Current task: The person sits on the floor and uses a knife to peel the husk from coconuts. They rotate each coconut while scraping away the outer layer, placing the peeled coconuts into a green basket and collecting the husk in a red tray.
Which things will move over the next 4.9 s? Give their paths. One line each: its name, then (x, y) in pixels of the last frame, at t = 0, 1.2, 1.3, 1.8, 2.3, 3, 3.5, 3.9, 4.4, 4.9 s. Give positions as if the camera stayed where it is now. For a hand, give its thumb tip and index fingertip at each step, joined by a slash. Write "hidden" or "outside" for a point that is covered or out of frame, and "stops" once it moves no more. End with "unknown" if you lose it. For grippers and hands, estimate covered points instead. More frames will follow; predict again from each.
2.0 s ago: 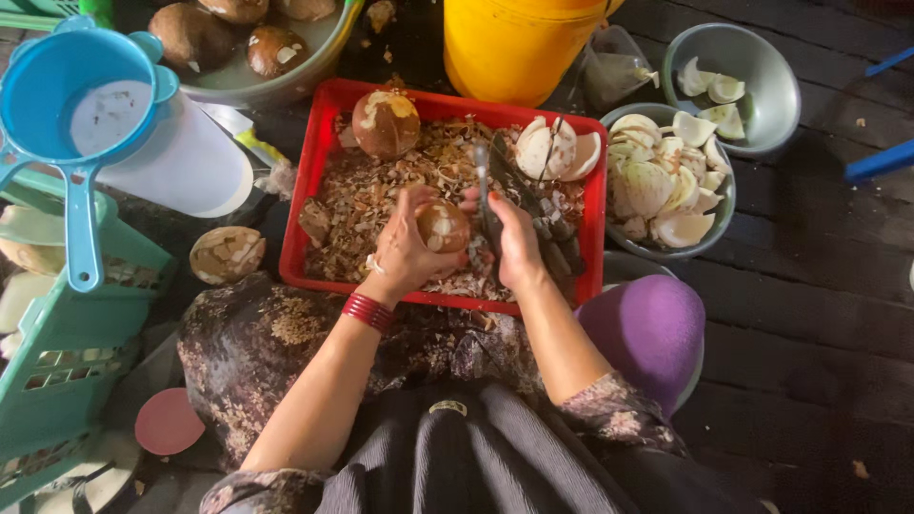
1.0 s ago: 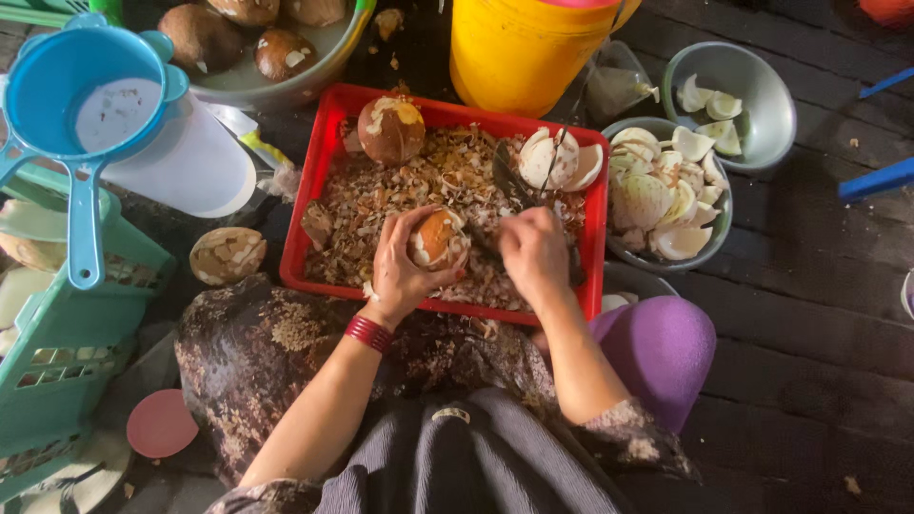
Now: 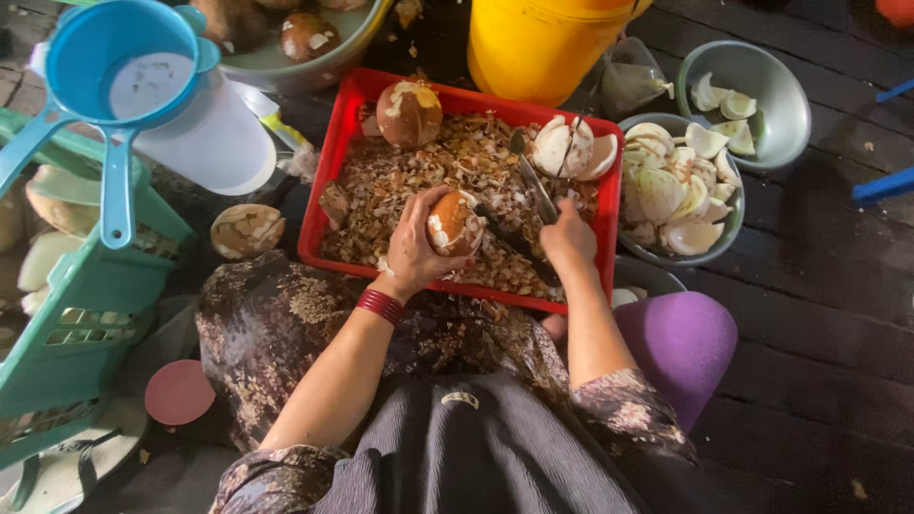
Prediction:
broad-bladed knife: (538, 193) (463, 232) (466, 226) (461, 225) (477, 215) (464, 215) (459, 213) (466, 212) (454, 204) (495, 195)
left hand: (474, 262)/(444, 187) (471, 263)/(440, 193) (471, 264)/(439, 193) (473, 258)/(442, 197) (475, 262)/(444, 187) (475, 252)/(450, 188) (476, 251)/(449, 195) (477, 256)/(451, 194) (465, 232)/(448, 188) (476, 263)/(453, 192)
right hand: (548, 226)/(558, 203) (456, 266)/(478, 207) (456, 260)/(478, 207) (452, 259)/(479, 210) (471, 244)/(486, 220) (455, 241)/(482, 219) (449, 233)/(478, 225) (458, 244)/(495, 198) (450, 231)/(480, 196) (491, 211)/(490, 184)

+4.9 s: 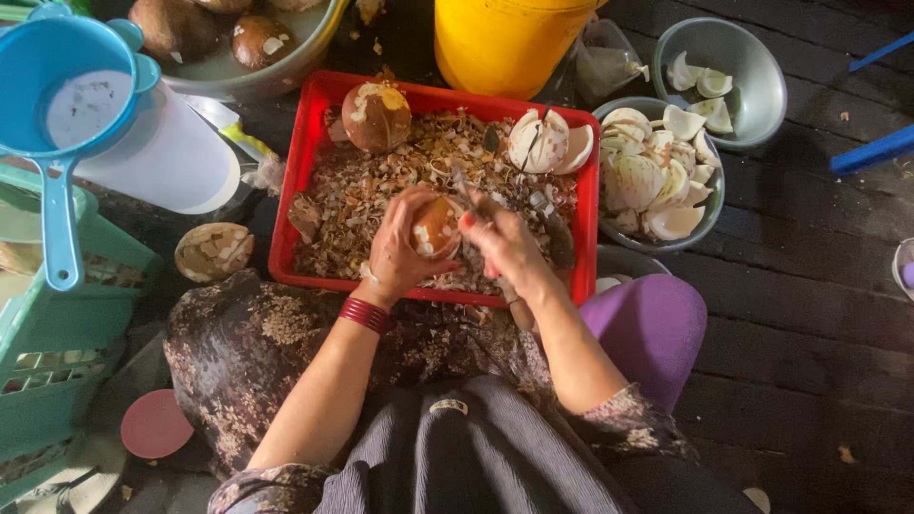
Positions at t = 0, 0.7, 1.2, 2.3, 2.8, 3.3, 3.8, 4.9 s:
metal peeler with dark handle: (497, 242) (497, 242) (497, 242) (503, 215) (455, 186) (454, 190) (453, 195) (457, 205)
broad-bladed knife: (470, 203) (430, 206) (500, 164) hidden (521, 204) stops
left hand: (459, 267)/(430, 196) (451, 235)/(424, 193) (449, 254)/(420, 193) (457, 260)/(418, 195) (462, 254)/(422, 194) (458, 243)/(424, 198) (447, 238)/(428, 196) (458, 269)/(426, 198)
right hand: (469, 216)/(468, 185) (433, 225)/(454, 205) (500, 195)/(517, 168) (502, 217)/(514, 203) (456, 209)/(445, 214) (451, 207)/(447, 209) (437, 220)/(440, 214) (464, 218)/(453, 215)

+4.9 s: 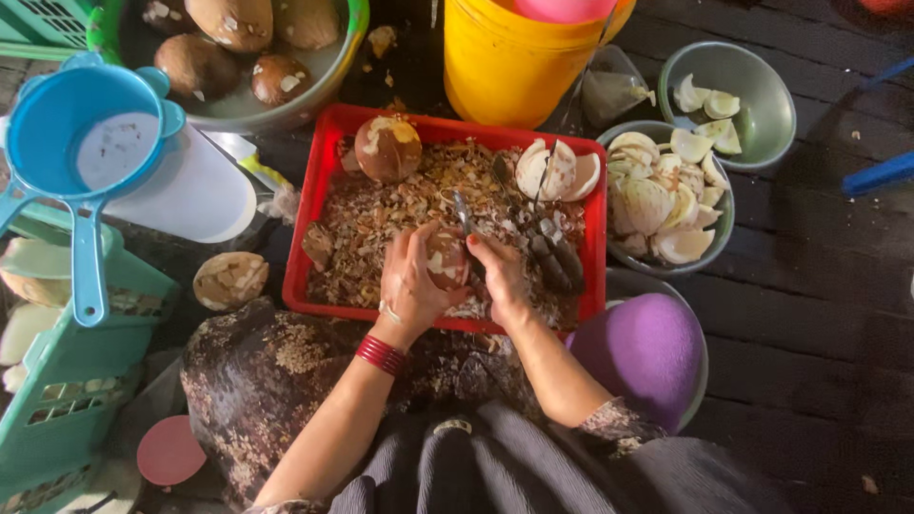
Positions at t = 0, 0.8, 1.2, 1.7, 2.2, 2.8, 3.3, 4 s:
left hand: (469, 292)/(437, 223) (451, 258)/(438, 220) (463, 275)/(431, 224) (444, 259)/(439, 240) (460, 279)/(446, 242) (465, 274)/(440, 244) (466, 290)/(436, 231) (462, 269)/(441, 229)
right hand: (474, 240)/(464, 237) (452, 241)/(452, 237) (467, 237)/(457, 243) (444, 245)/(446, 243) (470, 222)/(456, 223) (451, 237)/(455, 237) (477, 223)/(461, 224) (454, 232)/(458, 222)

